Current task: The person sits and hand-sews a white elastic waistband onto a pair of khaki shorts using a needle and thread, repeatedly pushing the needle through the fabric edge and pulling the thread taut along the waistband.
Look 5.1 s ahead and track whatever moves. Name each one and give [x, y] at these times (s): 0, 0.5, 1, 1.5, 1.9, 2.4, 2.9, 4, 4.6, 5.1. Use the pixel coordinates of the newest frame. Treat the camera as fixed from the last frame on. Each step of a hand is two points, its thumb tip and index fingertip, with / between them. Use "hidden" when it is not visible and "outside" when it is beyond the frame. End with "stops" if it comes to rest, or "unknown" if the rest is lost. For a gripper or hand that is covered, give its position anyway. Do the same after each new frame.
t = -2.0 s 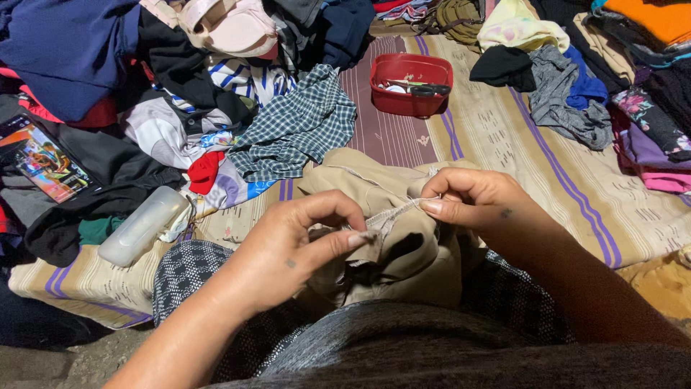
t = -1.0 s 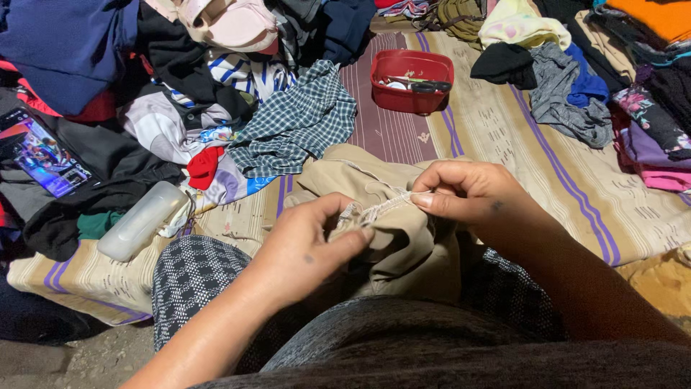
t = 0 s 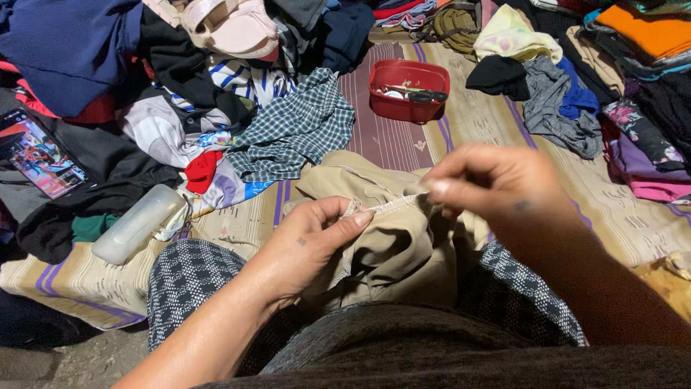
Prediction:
sewing needle with white thread: [423, 188] [399, 206] [394, 213] [391, 215] [386, 209] [406, 180] [389, 192] [423, 148] [397, 171] [381, 207]
left hand: [366, 216]/[377, 225] [370, 217]/[383, 222] [372, 217]/[385, 224] [375, 216]/[388, 224] [375, 215]/[384, 226] [375, 228]/[382, 226] [376, 238]/[381, 241] [369, 247]/[369, 239] [368, 255]/[367, 248] [377, 259]/[377, 248]
right hand: [441, 192]/[435, 193] [414, 215]/[411, 197] [411, 219]/[409, 211] [403, 224]/[403, 214] [397, 214]/[402, 210] [411, 186]/[409, 180] [394, 194]/[396, 191] [426, 146]/[428, 154] [400, 168]/[397, 178] [378, 207]/[387, 205]

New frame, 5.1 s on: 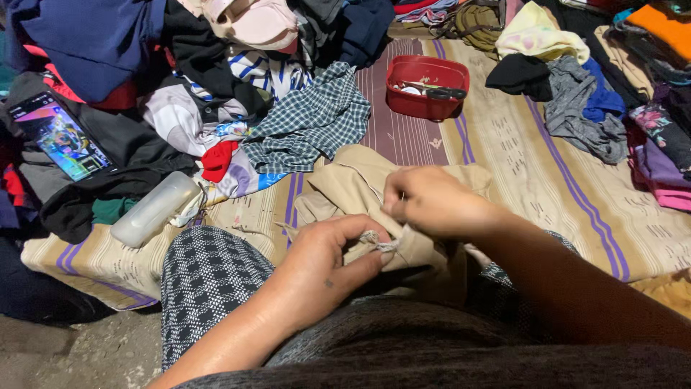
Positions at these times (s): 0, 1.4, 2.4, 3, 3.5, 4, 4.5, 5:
khaki shorts: [395, 229] [382, 219] [384, 223] [384, 225] [387, 231] stops
sewing needle with white thread: [389, 205] [381, 223] [387, 220] stops
left hand: [386, 257]/[386, 246] [375, 232]/[376, 234] [372, 229]/[382, 230] [372, 228]/[381, 231] [371, 227]/[379, 230] [368, 227]/[379, 233] [371, 226]/[386, 233] [375, 221]/[387, 229]
right hand: [386, 205]/[395, 203] [386, 229]/[398, 222] [399, 223]/[405, 217] [393, 220]/[398, 214] [396, 222]/[399, 221] [397, 220]/[392, 226] stops

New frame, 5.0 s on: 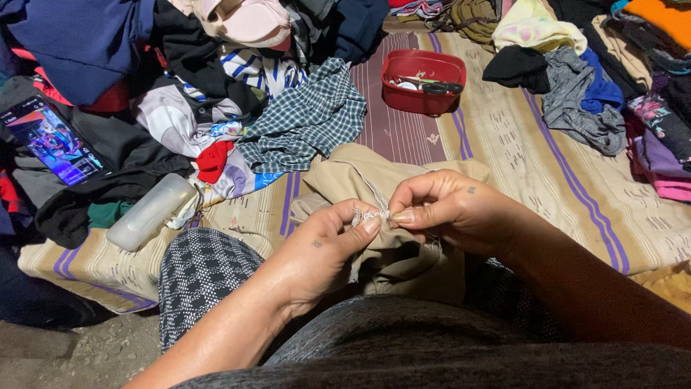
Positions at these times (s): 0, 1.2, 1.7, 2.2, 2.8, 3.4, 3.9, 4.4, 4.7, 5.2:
khaki shorts: [391, 229] [381, 234] [372, 228] [382, 237] [380, 238] [374, 228] [373, 230] [379, 234] stops
sewing needle with white thread: [387, 216] [372, 223] [368, 224] [379, 225] [377, 229] [372, 234] [370, 226] [374, 222] stops
left hand: [377, 220]/[389, 227] [364, 233]/[368, 240] [362, 235]/[361, 243] [363, 232]/[376, 242] [366, 239]/[369, 242] [359, 246]/[359, 254] [367, 238]/[368, 247] [365, 231]/[371, 237] [366, 230]/[372, 242] [362, 231]/[376, 238]
right hand: [404, 217]/[397, 222] [383, 227]/[384, 219] [377, 230]/[384, 223] [386, 224]/[385, 232] [387, 236]/[388, 228] [384, 238]/[385, 232] [380, 231]/[387, 229] [384, 225]/[392, 229] [387, 226]/[385, 232] [388, 224]/[386, 230]

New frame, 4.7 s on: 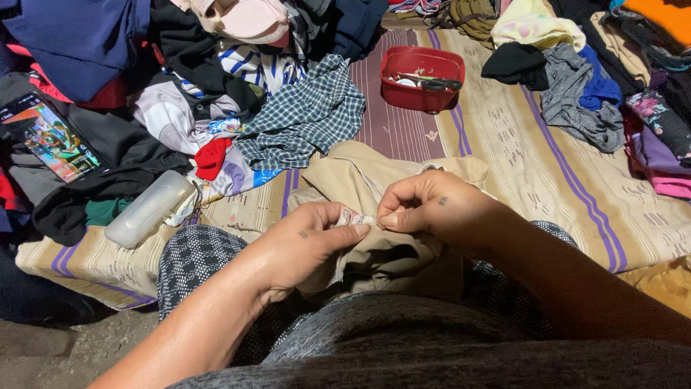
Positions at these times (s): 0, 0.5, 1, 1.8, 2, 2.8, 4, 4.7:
sewing needle with white thread: [375, 220] [375, 218] [379, 219] [383, 215] [384, 215] [381, 215] [378, 209] [380, 202]
left hand: [365, 226]/[370, 238] [360, 227]/[375, 234] [363, 227]/[378, 228] [359, 220]/[371, 221] [363, 224]/[374, 223] [368, 224]/[379, 223] [365, 215]/[377, 217] [374, 211]/[389, 218]
right hand: [386, 222]/[384, 229] [387, 220]/[385, 227] [397, 221]/[388, 212] [399, 216]/[396, 222] [400, 213]/[398, 220] [394, 215]/[388, 222] [389, 218]/[389, 224] [385, 203]/[389, 199]

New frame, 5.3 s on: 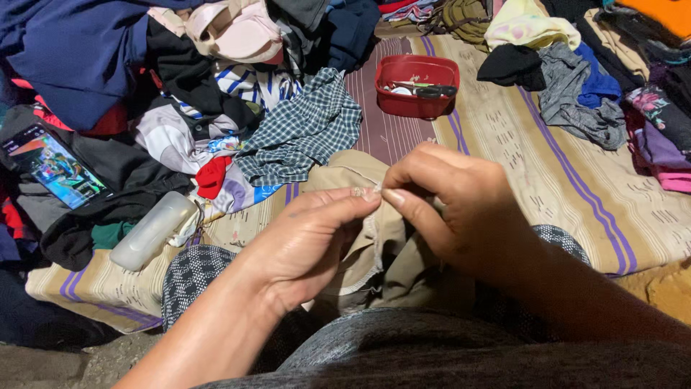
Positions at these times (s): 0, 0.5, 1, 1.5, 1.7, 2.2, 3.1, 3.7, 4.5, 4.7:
khaki shorts: [382, 236] [384, 232] [390, 232] [399, 234] [406, 230] [403, 228] [389, 231] [398, 233] [381, 233] [384, 233]
sewing needle with white thread: [381, 191] [383, 192] [381, 201] [418, 149] [477, 117] [680, 63] [407, 210] [520, 141] [383, 224] [392, 218]
left hand: [370, 201]/[389, 200] [381, 204]/[399, 207] [380, 207]/[398, 207] [383, 210]/[404, 217] [368, 213]/[382, 223] [357, 213]/[368, 220] [371, 214]/[378, 220] [357, 218]/[363, 222] [366, 220]/[367, 222] [367, 222]/[369, 222]
right hand: [395, 198]/[398, 192] [388, 192]/[396, 189] [390, 207]/[393, 198] [426, 143]/[421, 157] [492, 106]/[485, 120] [638, 71]/[633, 74] [419, 208]/[413, 219] [575, 85]/[577, 111] [393, 227]/[397, 228] [401, 215]/[399, 229]

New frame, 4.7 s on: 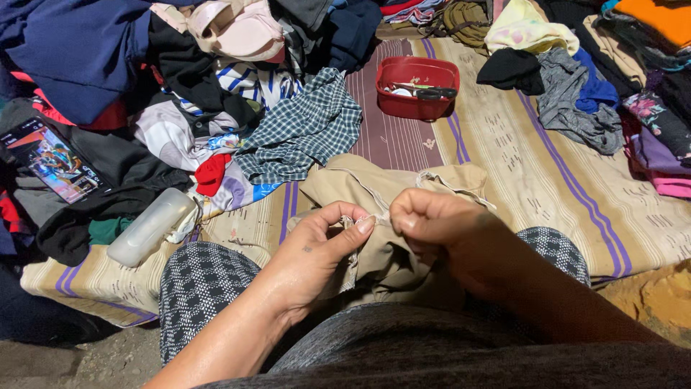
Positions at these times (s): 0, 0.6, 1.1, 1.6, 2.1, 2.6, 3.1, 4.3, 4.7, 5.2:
khaki shorts: [389, 236] [392, 236] [383, 229] [400, 236] [393, 237] [397, 234] [397, 234] [369, 237] [377, 240] [379, 238]
sewing needle with white thread: [395, 220] [446, 180] [424, 197] [510, 129] [542, 127] [599, 48] [558, 101] [388, 191] [407, 196] [428, 161]
left hand: [370, 224]/[372, 225] [370, 235]/[376, 233] [373, 230]/[374, 235] [355, 222]/[380, 237] [316, 214]/[321, 225] [442, 234]/[441, 216] [209, 149]/[227, 174] [329, 214]/[338, 224] [338, 225]/[344, 232] [303, 156]/[315, 166]
right hand: [404, 217]/[402, 232] [455, 182]/[443, 181] [435, 194]/[427, 201] [527, 125]/[514, 126] [567, 124]/[552, 122] [615, 58]/[609, 60] [564, 98]/[561, 103] [379, 199]/[387, 207] [393, 202]/[404, 212] [435, 166]/[426, 156]

